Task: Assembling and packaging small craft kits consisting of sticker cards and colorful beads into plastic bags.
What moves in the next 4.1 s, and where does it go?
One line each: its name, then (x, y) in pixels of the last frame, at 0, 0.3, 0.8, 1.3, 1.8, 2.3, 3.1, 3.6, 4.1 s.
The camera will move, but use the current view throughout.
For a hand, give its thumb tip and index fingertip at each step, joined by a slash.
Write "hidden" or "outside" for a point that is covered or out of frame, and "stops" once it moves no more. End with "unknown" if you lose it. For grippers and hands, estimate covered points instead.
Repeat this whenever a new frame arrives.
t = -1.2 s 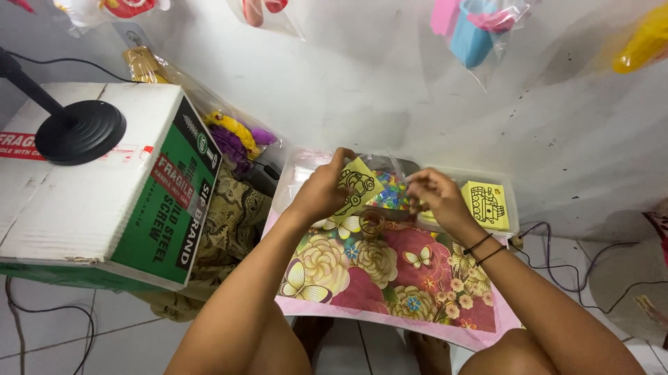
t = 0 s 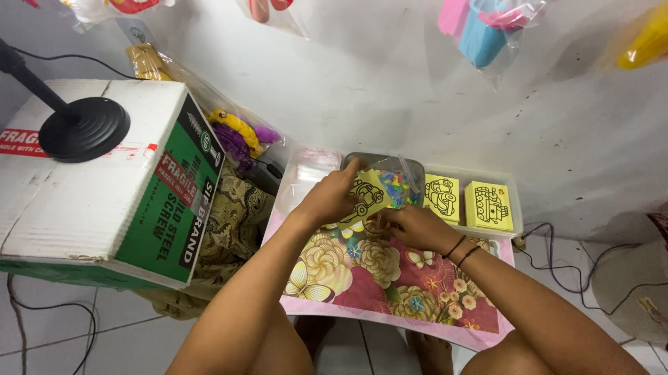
right hand: (391, 228)/(385, 230) (396, 233)/(394, 229) (395, 228)/(392, 227) (384, 224)/(378, 224) (388, 223)/(386, 222) (397, 219)/(398, 218) (405, 247)/(405, 242) (412, 250)/(409, 243) (419, 253)/(419, 248)

